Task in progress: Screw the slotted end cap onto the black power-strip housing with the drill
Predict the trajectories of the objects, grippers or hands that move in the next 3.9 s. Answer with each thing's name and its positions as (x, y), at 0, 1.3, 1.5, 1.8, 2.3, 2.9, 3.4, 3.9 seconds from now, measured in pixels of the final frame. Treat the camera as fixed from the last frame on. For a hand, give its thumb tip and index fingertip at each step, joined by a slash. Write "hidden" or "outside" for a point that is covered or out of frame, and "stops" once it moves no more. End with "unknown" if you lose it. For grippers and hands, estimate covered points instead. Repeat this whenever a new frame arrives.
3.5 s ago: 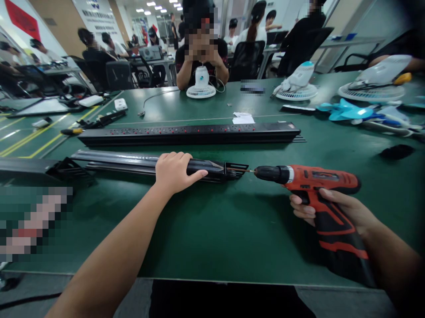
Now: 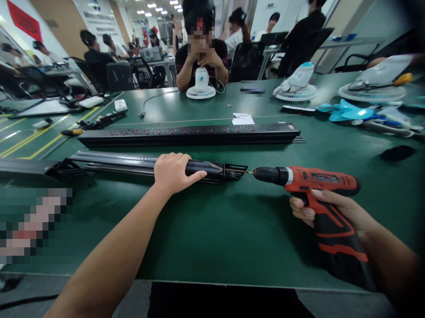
right hand: (313, 193)/(300, 201) (313, 193)/(299, 203) (312, 193)/(300, 204) (313, 192)/(300, 204) (312, 192)/(301, 203) (313, 193)/(302, 204) (318, 191)/(301, 197) (318, 192)/(296, 190)

